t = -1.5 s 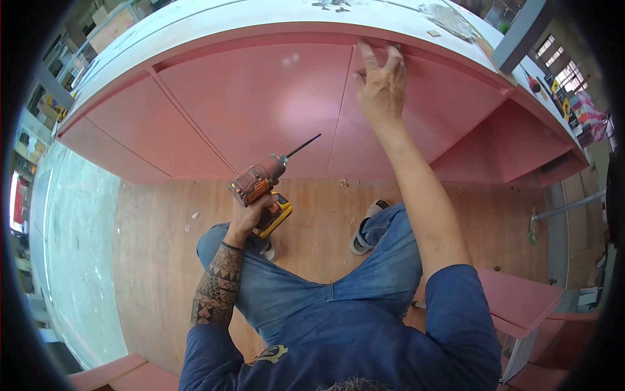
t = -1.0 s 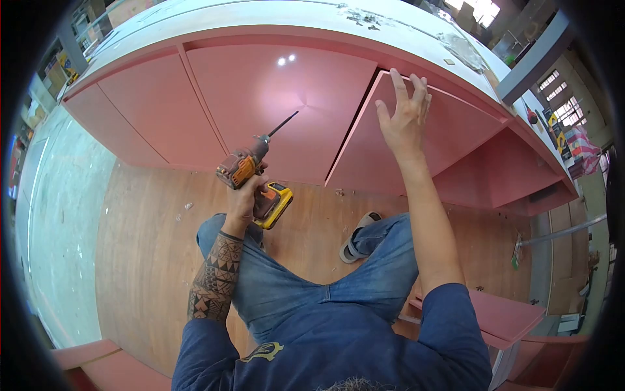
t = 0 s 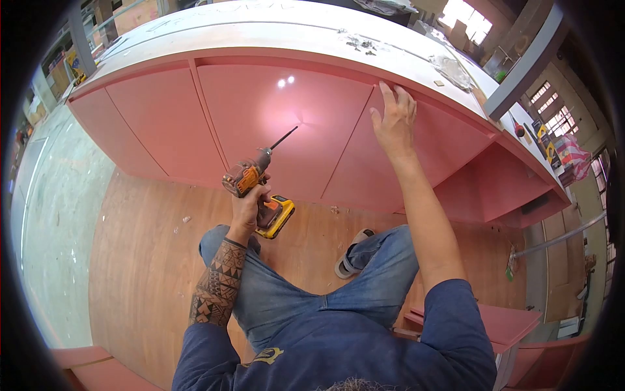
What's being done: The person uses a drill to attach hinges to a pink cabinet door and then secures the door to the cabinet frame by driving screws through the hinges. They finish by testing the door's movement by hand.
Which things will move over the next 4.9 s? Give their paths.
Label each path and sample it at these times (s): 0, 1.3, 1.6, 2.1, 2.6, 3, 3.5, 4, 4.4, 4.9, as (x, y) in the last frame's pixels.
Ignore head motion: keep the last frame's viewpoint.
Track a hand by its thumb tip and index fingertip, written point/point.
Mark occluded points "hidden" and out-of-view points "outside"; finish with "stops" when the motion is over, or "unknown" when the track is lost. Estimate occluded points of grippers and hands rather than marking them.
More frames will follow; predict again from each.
yellow and black cordless drill: (254, 184) (250, 184) (250, 184) (248, 183) (244, 184) (243, 183) (248, 183) (270, 189) (273, 186) (268, 185)
left hand: (267, 186)/(264, 176) (263, 187)/(264, 177) (266, 187)/(267, 178) (263, 186)/(264, 177) (258, 183)/(261, 175) (258, 183)/(260, 175) (260, 184)/(259, 177) (282, 197)/(282, 192) (285, 199)/(285, 194) (281, 195)/(281, 187)
right hand: (373, 110)/(383, 83) (385, 106)/(379, 83) (382, 110)/(380, 83) (381, 114)/(380, 86) (384, 112)/(381, 88) (387, 111)/(383, 89) (380, 111)/(375, 83) (378, 108)/(372, 79) (378, 110)/(372, 79) (384, 109)/(385, 80)

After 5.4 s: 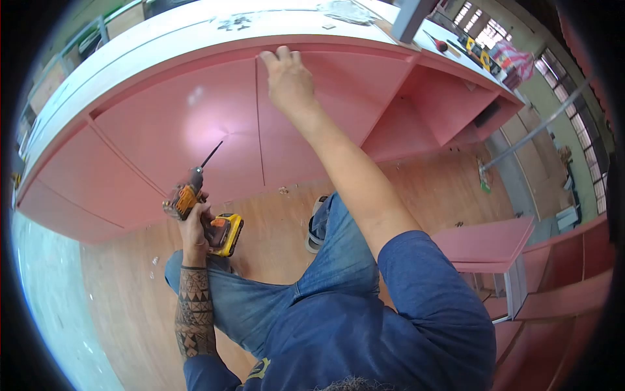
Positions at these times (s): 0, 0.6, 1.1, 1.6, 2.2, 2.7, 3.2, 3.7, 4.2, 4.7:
yellow and black cordless drill: (192, 204) (186, 206) (186, 206) (183, 206) (182, 207) (182, 205) (180, 206) (176, 207) (188, 207) (196, 202)
left hand: (205, 204)/(201, 193) (202, 205)/(200, 196) (199, 205)/(197, 198) (196, 204)/(194, 197) (194, 204)/(192, 197) (196, 203)/(194, 196) (195, 204)/(193, 197) (191, 205)/(188, 198) (198, 204)/(199, 204) (208, 206)/(213, 209)
right hand: (273, 75)/(264, 55) (272, 71)/(271, 58) (280, 75)/(283, 47) (258, 72)/(265, 53) (259, 73)/(264, 55) (255, 73)/(260, 58) (255, 73)/(259, 59) (259, 71)/(264, 57) stops

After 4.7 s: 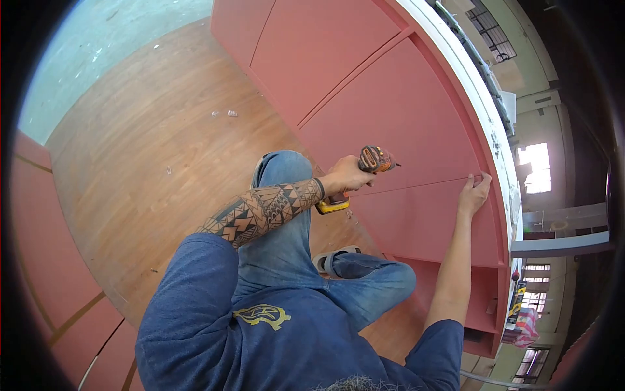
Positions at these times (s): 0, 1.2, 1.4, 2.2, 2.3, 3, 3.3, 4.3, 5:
yellow and black cordless drill: (368, 166) (365, 158) (363, 158) (362, 157) (363, 157) (361, 159) (358, 158) (363, 164) (356, 156)
pink cabinet door: (391, 127) (391, 127) (391, 127) (391, 127) (391, 127) (391, 127) (403, 142) (426, 148) (426, 148)
left hand: (373, 181)/(366, 183) (369, 175)/(366, 173) (371, 174)/(367, 174) (370, 171)/(371, 165) (369, 173)/(370, 166) (367, 173)/(369, 163) (361, 173)/(363, 166) (364, 178)/(366, 171) (359, 171)/(362, 164)
right hand: (472, 175)/(482, 173) (472, 176)/(482, 175) (472, 177)/(483, 175) (471, 214)/(480, 210) (471, 208)/(481, 204) (466, 185)/(481, 177) (476, 189)/(480, 188) (486, 190)/(497, 185) (481, 200)/(488, 197)

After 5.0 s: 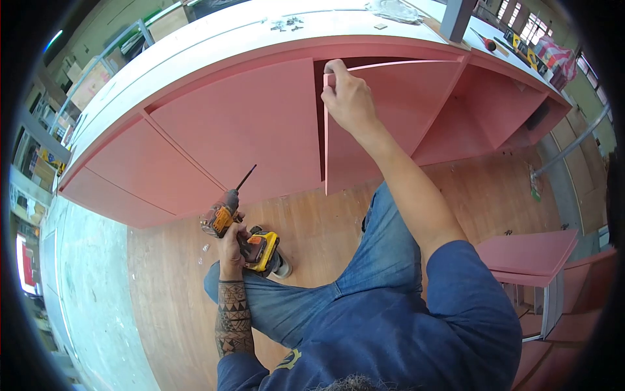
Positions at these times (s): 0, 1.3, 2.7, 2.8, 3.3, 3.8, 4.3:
yellow and black cordless drill: (228, 222) (233, 216) (209, 234) (209, 236) stops
pink cabinet door: (381, 119) (383, 104) stops
left hand: (241, 226)/(240, 215) (248, 221)/(247, 213) (220, 250)/(214, 227) (219, 249)/(213, 230) (218, 250)/(208, 237) stops
right hand: (329, 87)/(330, 72) (327, 213)/(327, 202) (322, 222)/(326, 217) (317, 221)/(318, 212) (327, 222)/(326, 211) (327, 225)/(322, 208) (326, 227)/(322, 213)

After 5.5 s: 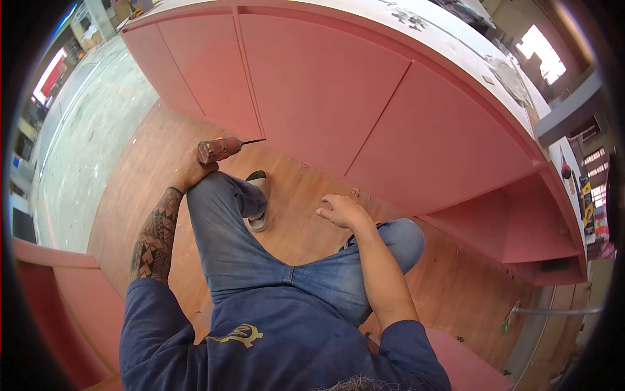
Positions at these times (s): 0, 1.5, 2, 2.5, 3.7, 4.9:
yellow and black cordless drill: (218, 152) (217, 150) (216, 150) (217, 149) (210, 143) (205, 146)
right hand: (320, 212)/(327, 200) (320, 216)/(326, 202) (324, 215)/(330, 203) (322, 216)/(330, 207) (327, 220)/(339, 225) (270, 195)/(270, 185)

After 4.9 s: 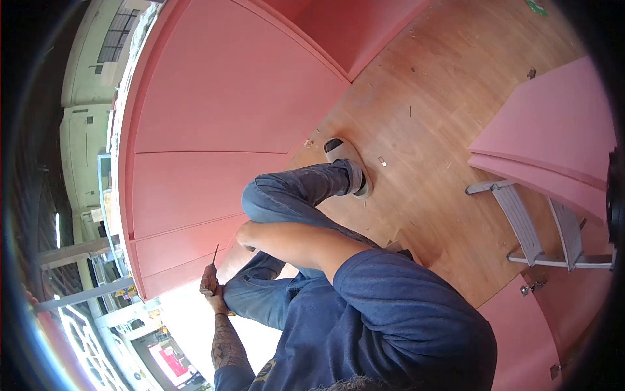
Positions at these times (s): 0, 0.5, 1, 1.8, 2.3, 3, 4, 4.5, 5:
yellow and black cordless drill: (209, 281) (207, 271) (220, 227) (211, 227) (208, 229) (251, 128) (289, 129) (290, 127) (293, 124)
pink cabinet door: (234, 83) (234, 83) (234, 83) (244, 98) (288, 94) (361, 69) (409, 59) (403, 38) (397, 40)
left hand: (222, 285)/(212, 277) (218, 273)/(209, 260) (223, 235)/(217, 231) (215, 237)/(213, 232) (209, 237)/(202, 224) (256, 123)/(257, 125) (290, 122)/(293, 123) stops
right hand: (253, 249)/(250, 244) (227, 245)/(226, 240) (144, 180)/(131, 166) (131, 167)/(135, 155) (144, 186)/(161, 179) (185, 48)/(192, 21) (195, 20)/outside (193, 19)/outside (187, 33)/outside

